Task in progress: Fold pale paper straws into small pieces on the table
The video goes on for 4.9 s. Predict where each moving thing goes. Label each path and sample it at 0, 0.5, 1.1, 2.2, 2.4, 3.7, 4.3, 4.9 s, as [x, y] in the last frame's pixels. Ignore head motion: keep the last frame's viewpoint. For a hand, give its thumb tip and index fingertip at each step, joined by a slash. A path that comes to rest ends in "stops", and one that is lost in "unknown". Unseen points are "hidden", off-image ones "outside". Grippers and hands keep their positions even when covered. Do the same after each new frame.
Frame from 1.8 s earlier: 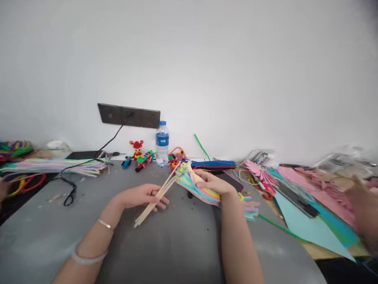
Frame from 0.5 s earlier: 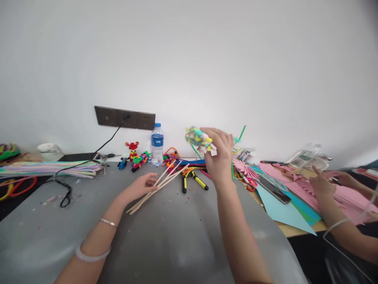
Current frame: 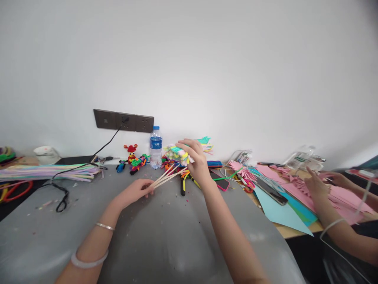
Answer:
bundle of pastel pipe cleaners: [187, 152] [185, 154] [189, 166] [179, 168] [176, 170] [173, 172] stops
bunch of beige pipe cleaners: [161, 181] [156, 186] [155, 183] [152, 187] stops
left hand: [157, 187]/[157, 191] [148, 190]/[146, 197] [150, 186]/[146, 193] [154, 177]/[155, 176] [157, 178]/[160, 174] [161, 180]/[160, 178] [159, 179]/[158, 182] [155, 176]/[155, 179]
right hand: [189, 157]/[175, 145] [183, 160]/[180, 147] [184, 170]/[182, 161] [178, 175]/[178, 161] [177, 177]/[175, 162] [173, 179]/[170, 165] [172, 181]/[166, 168] [172, 180]/[166, 169]

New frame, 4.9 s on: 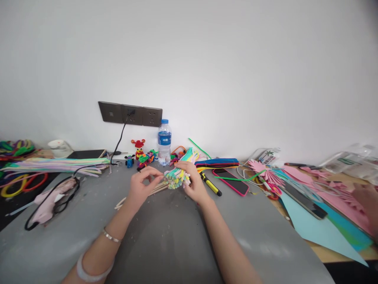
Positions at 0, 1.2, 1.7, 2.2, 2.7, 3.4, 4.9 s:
left hand: [162, 176]/[162, 178] [141, 160]/[134, 152] [162, 177]/[161, 177] [164, 177]/[163, 178] [161, 178]/[159, 178] [161, 177]/[164, 181] [84, 150]/[78, 156]

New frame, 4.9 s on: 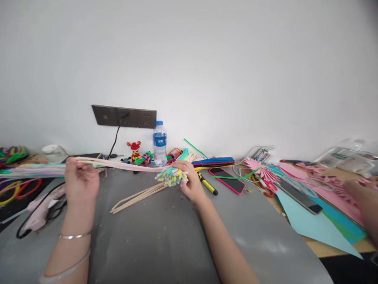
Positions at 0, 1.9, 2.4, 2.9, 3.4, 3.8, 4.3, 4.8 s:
bundle of pastel pipe cleaners: [176, 173] [216, 160] stops
bunch of beige pipe cleaners: [115, 164] [101, 191] [148, 187] [153, 191] stops
green multicolored pipe cleaner figure: [142, 160] [142, 160] [142, 160] [142, 160] [144, 162] [132, 152] [122, 149] [123, 149]
lavender pipe cleaner: hidden [315, 155] [306, 164] [300, 159] [294, 163] [283, 162] stops
left hand: [76, 155]/[71, 161] [79, 156]/[76, 161] [125, 181]/[123, 181] [137, 164]/[133, 161] [143, 167]/[141, 166] [131, 161]/[127, 161] [123, 160]/[118, 161] [125, 161]/[120, 161]
right hand: [178, 179]/[171, 166] [220, 160]/[221, 154] [220, 159]/[223, 152] [220, 160]/[220, 154] stops

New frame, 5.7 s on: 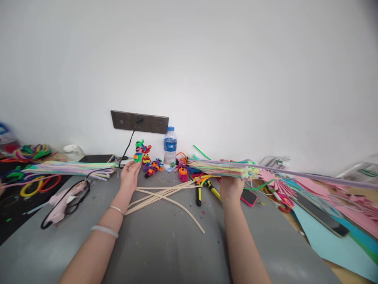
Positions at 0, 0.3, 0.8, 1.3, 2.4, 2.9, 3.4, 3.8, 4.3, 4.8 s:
bunch of beige pipe cleaners: [162, 194] [162, 194] [162, 194] [168, 191] [168, 185] [165, 180] [164, 181] [151, 157] [162, 163] [164, 170]
green multicolored pipe cleaner figure: [139, 151] [150, 158] [155, 166] stops
lavender pipe cleaner: [313, 176] [314, 177] [315, 193] [311, 182] [313, 179] [312, 177] [312, 177] [312, 177] [315, 180] [312, 178]
left hand: [139, 163]/[133, 162] [144, 165]/[139, 160] [160, 190]/[160, 180] [161, 190]/[158, 194] [157, 192]/[154, 196] [158, 188]/[150, 191] [156, 184]/[150, 193] [144, 165]/[146, 168] [150, 167]/[151, 170] [156, 174]/[154, 182]

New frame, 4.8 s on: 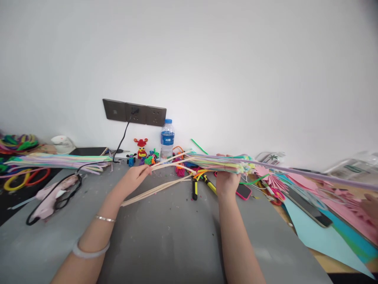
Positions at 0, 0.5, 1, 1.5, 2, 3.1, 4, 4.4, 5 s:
bundle of pastel pipe cleaners: [223, 165] [224, 165] [223, 164] [223, 164] [224, 165] [275, 121] [204, 158] [199, 165] [201, 165]
bunch of beige pipe cleaners: [161, 164] [161, 175] [162, 180] [161, 180] [161, 175] [160, 186] [156, 186] stops
lavender pipe cleaner: [310, 174] [309, 175] [306, 172] [304, 174] [309, 174] [220, 44] [157, 168] [154, 182] [139, 162]
left hand: [152, 168]/[150, 176] [157, 184]/[149, 186] [156, 191]/[149, 193] [156, 187]/[148, 189] [155, 181]/[150, 188] [153, 195]/[149, 196] [153, 166]/[147, 153] [171, 181]/[174, 177] [148, 160]/[151, 159]
right hand: [229, 163]/[229, 157] [228, 164]/[229, 158] [230, 163]/[228, 157] [230, 164]/[229, 159] [230, 164]/[229, 159] [273, 122]/[264, 121] [204, 161]/[198, 155] [200, 172]/[194, 162] [205, 169]/[197, 161]

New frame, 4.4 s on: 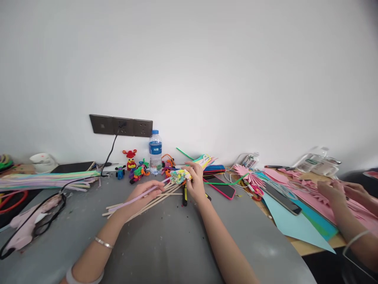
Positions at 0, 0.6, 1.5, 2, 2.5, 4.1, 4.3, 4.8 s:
bundle of pastel pipe cleaners: [187, 172] [189, 172] [193, 170] [192, 172] [180, 181] hidden [196, 172] [193, 172]
lavender pipe cleaner: [145, 193] [128, 175] [139, 177] stops
lavender pipe cleaner: hidden hidden hidden hidden hidden [126, 168] [123, 155] [140, 174]
left hand: [161, 190]/[164, 186] [138, 172]/[140, 171] [142, 176]/[145, 174] [158, 183]/[160, 181] [171, 190]/[171, 195] [79, 160]/[78, 165] [70, 160]/[70, 164] [120, 176]/[118, 178]
right hand: [188, 178]/[181, 170] [192, 176]/[185, 168] [197, 173]/[190, 167] [195, 173]/[189, 170] [183, 179]/[176, 177] unknown

